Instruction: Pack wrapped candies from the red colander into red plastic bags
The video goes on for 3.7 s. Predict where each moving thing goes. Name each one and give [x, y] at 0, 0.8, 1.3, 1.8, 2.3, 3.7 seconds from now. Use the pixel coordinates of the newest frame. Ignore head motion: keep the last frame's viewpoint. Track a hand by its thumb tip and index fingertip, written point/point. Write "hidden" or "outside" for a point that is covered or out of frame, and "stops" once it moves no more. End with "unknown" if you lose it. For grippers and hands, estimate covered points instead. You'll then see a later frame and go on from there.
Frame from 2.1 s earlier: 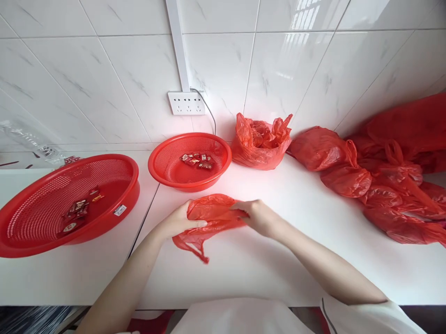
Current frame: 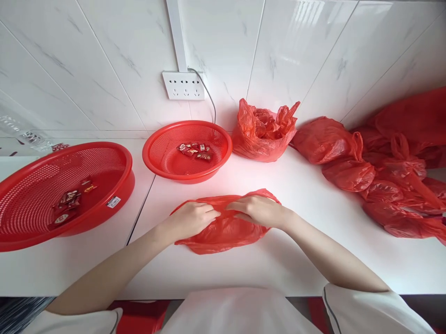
red plastic bag: [224, 227] [221, 210] [219, 218] stops
small red colander: [187, 150] [187, 150] [187, 145] [201, 141] [214, 140] [200, 142]
left hand: [212, 220]/[220, 219] [202, 212]/[206, 193] [192, 182]/[193, 178] [204, 199]/[211, 190] [206, 202]/[213, 195] [201, 196]/[208, 186]
right hand: [237, 212]/[228, 211] [239, 223]/[233, 192] [226, 187]/[216, 175] [222, 181]/[219, 176] [216, 183]/[212, 179] [212, 178]/[208, 179]

